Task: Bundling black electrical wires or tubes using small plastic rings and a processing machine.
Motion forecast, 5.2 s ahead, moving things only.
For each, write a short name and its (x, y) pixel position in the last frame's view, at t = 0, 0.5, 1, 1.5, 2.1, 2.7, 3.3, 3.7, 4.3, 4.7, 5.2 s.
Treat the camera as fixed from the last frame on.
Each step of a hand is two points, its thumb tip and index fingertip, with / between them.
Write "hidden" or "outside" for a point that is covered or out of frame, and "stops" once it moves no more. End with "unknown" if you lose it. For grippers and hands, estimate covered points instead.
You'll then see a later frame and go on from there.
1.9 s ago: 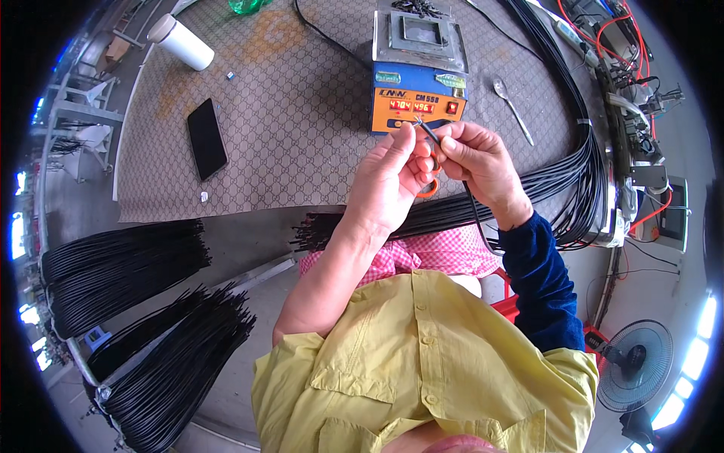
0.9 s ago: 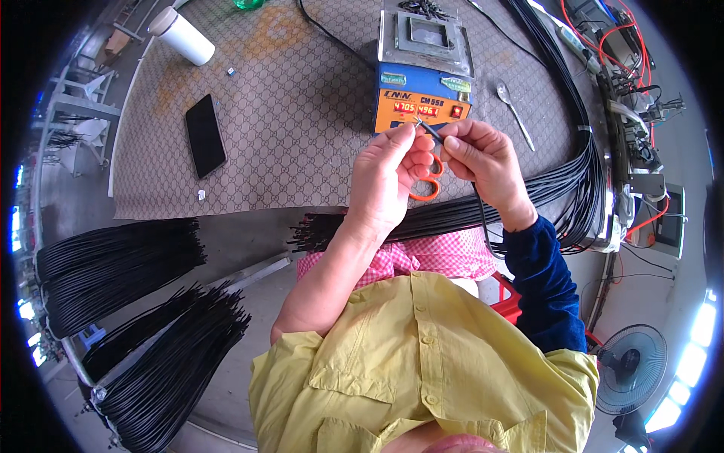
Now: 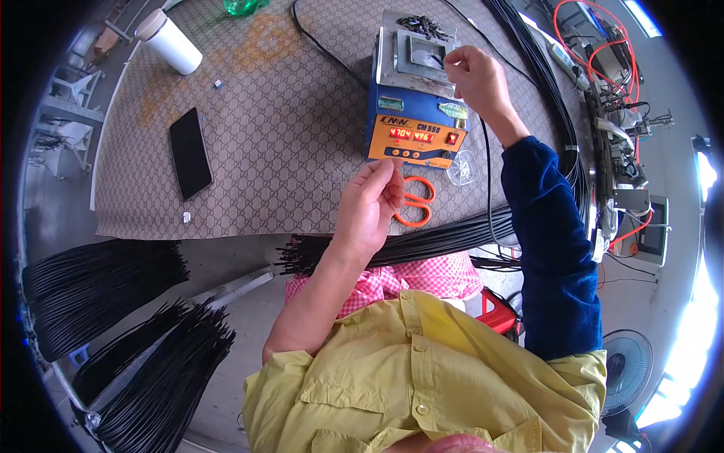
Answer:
black cable: (488, 155) (487, 155) (502, 161) (503, 219) (515, 272) (527, 298) hidden hidden hidden hidden hidden
black cable: hidden hidden hidden hidden hidden hidden (441, 260) (400, 270) (416, 268) (422, 275) (425, 271)
left hand: (385, 163)/(397, 164) (381, 160)/(391, 163) (385, 163)/(398, 165) (410, 179)/(421, 180) (441, 221)/(451, 224) (387, 250)/(391, 256) (391, 270)/(395, 268) (445, 285)/(444, 281) (407, 279)/(413, 261) (407, 275)/(415, 261) (423, 248)/(415, 255)
right hand: (449, 65)/(449, 59) (446, 65)/(447, 60) (467, 66)/(460, 65) (502, 148)/(489, 140) (524, 214)/(516, 206) (545, 251)/(539, 245) (493, 285)/(494, 285) (450, 287)/(454, 273) (427, 276)/(423, 267) (434, 278)/(424, 278) (424, 279)/(432, 271)

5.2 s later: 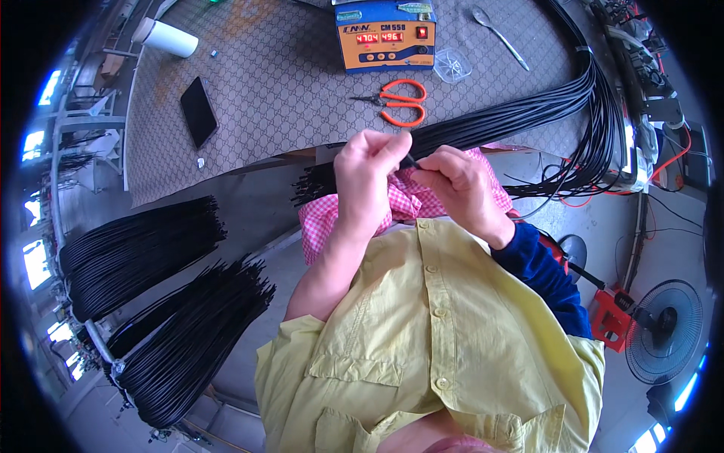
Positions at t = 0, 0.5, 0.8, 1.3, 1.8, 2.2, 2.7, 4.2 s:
black cable: (414, 163) (421, 149) (422, 153) (421, 147) (424, 147) (421, 139) (419, 143) (428, 139)
left hand: (400, 133)/(396, 144) (405, 141)/(408, 138) (405, 141)/(408, 138) (400, 135)/(417, 132) (400, 139)/(404, 134) (400, 132)/(406, 125) (388, 120)/(402, 133) (395, 121)/(412, 130)
right hand: (419, 176)/(426, 166) (433, 156)/(427, 167) (435, 158)/(431, 169) (436, 155)/(431, 161) (431, 157)/(437, 159) (429, 150)/(430, 154) (430, 154)/(432, 158) (444, 145)/(431, 144)

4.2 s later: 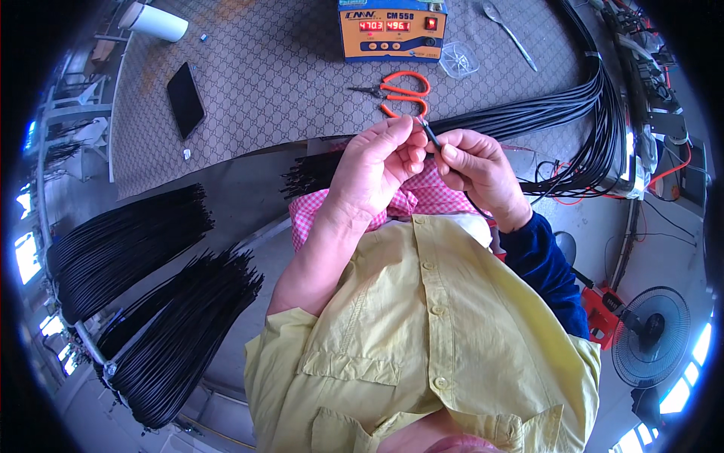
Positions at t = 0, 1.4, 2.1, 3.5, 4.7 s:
black cable: (433, 138) (428, 134) (432, 127) (488, 60) outside
left hand: (399, 117)/(417, 128) (395, 102)/(408, 119) (392, 97)/(414, 112) (386, 133)/(398, 134) (383, 134)/(391, 135)
right hand: (449, 145)/(435, 143) (445, 141)/(430, 142) (450, 135)/(434, 136) (497, 61)/(500, 61) outside

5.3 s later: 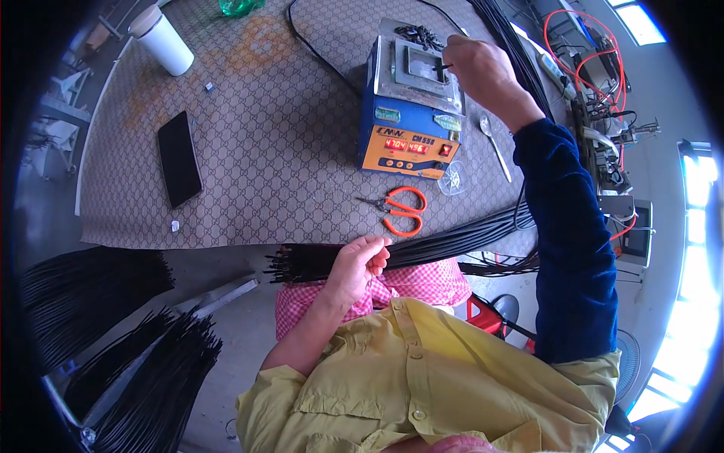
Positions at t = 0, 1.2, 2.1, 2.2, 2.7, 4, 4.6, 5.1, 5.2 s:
black cable: (447, 67) (441, 68) (438, 67) (438, 67) (438, 69) (487, 205) (474, 224) (469, 238) (469, 240)
right hand: (459, 61)/(454, 60) (452, 61)/(453, 61) (453, 63)/(457, 65) (453, 64)/(456, 65) (449, 65)/(456, 68) (462, 126)/(453, 143) (448, 158)/(444, 178) (445, 174)/(434, 190) (445, 175)/(435, 195)

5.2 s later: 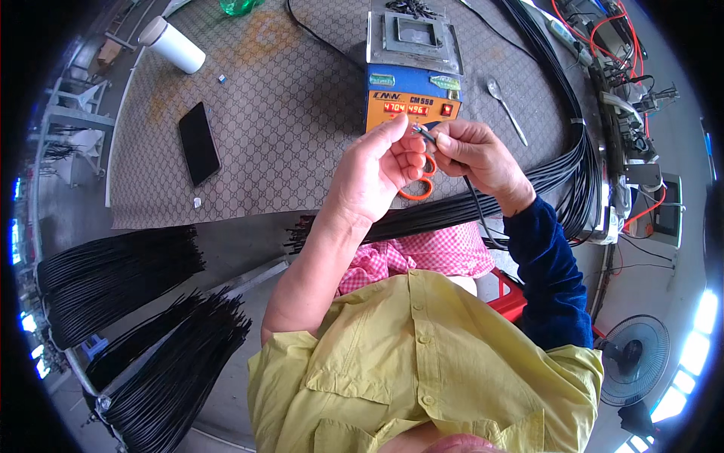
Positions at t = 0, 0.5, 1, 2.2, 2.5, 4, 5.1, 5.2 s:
black cable: (472, 195) (474, 202) (476, 210) (505, 256) (510, 270) hidden hidden hidden
black cable: hidden hidden hidden hidden hidden (415, 259) (400, 248) (406, 248)
left hand: (394, 117)/(414, 130) (397, 123)/(415, 136) (404, 130)/(421, 137) (461, 177)/(476, 185) (439, 213)/(449, 217) (384, 247)/(396, 244) (395, 235)/(398, 232) (395, 231)/(397, 233)
right hand: (441, 130)/(435, 152) (443, 140)/(435, 156) (446, 145)/(435, 156) (504, 192)/(493, 206) (501, 240)/(501, 247) (452, 277)/(451, 272) (410, 260)/(416, 251) (414, 262)/(419, 253)

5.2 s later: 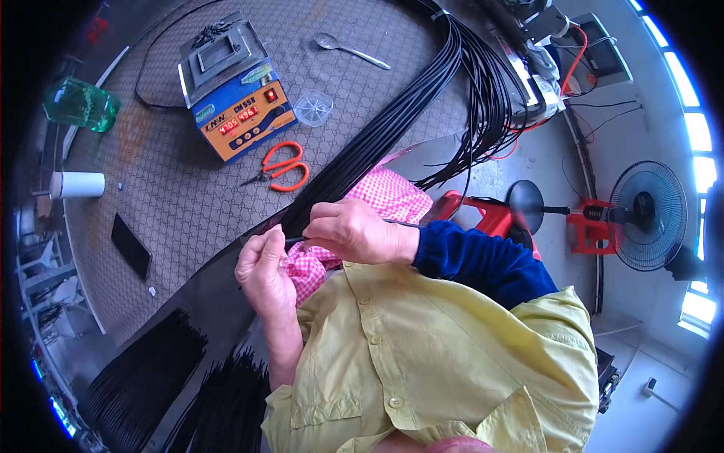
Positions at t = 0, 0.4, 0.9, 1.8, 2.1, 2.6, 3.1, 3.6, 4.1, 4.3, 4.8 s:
black cable: (295, 240) (305, 214) (302, 222) (300, 215) (297, 210) (294, 210) (297, 204) stops
left hand: (273, 232)/(277, 232) (241, 218)/(259, 216) (270, 213)/(277, 209) (273, 216)/(280, 206) (273, 214)/(279, 206) (271, 214)/(273, 207) (260, 205)/(279, 208) (260, 203)/(276, 210) (263, 201)/(278, 206) (264, 202)/(279, 207) (266, 204)/(277, 197)
right hand: (314, 248)/(313, 237) (323, 227)/(326, 230) (317, 226)/(323, 230) (318, 212)/(317, 223) (317, 212)/(319, 215) (313, 213)/(315, 214) (315, 209)/(314, 205) (312, 207)/(313, 207) (315, 196)/(316, 211) stops

